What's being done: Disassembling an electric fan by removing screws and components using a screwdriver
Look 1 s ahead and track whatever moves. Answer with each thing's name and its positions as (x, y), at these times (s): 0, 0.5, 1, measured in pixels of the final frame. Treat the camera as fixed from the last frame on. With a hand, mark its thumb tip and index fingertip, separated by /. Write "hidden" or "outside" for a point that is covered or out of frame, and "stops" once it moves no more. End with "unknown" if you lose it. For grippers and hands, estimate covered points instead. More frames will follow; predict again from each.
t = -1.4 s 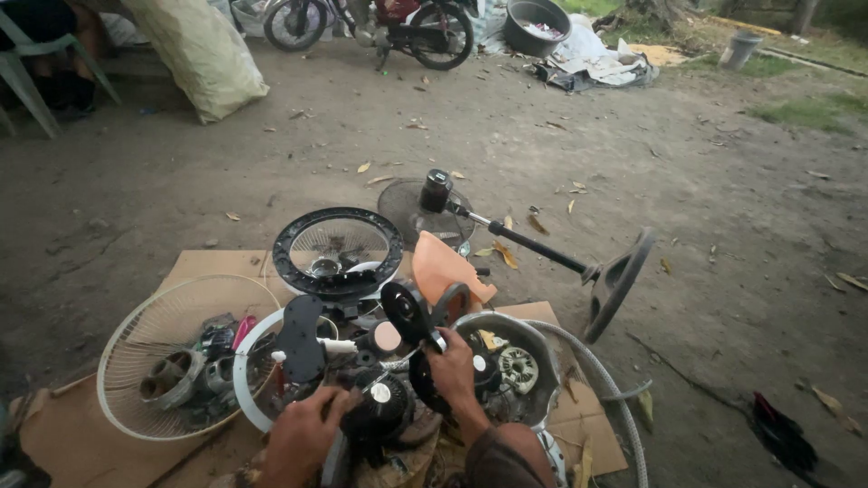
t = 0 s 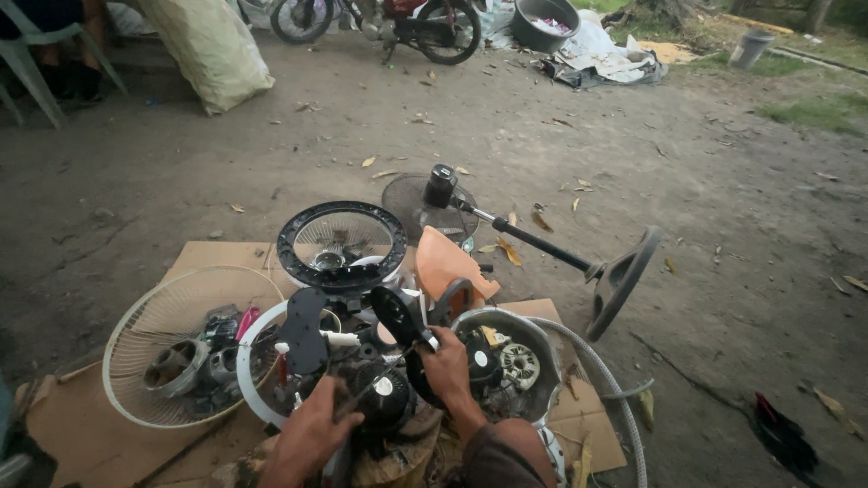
black plastic fan part: (401, 324) (393, 328) (384, 332)
screwdriver: (353, 403) (370, 387) (364, 389)
left hand: (357, 420)/(344, 396) (363, 414)/(349, 388) (350, 404)/(346, 406)
right hand: (420, 346)/(424, 329) (410, 352)/(414, 335) (402, 358)/(403, 335)

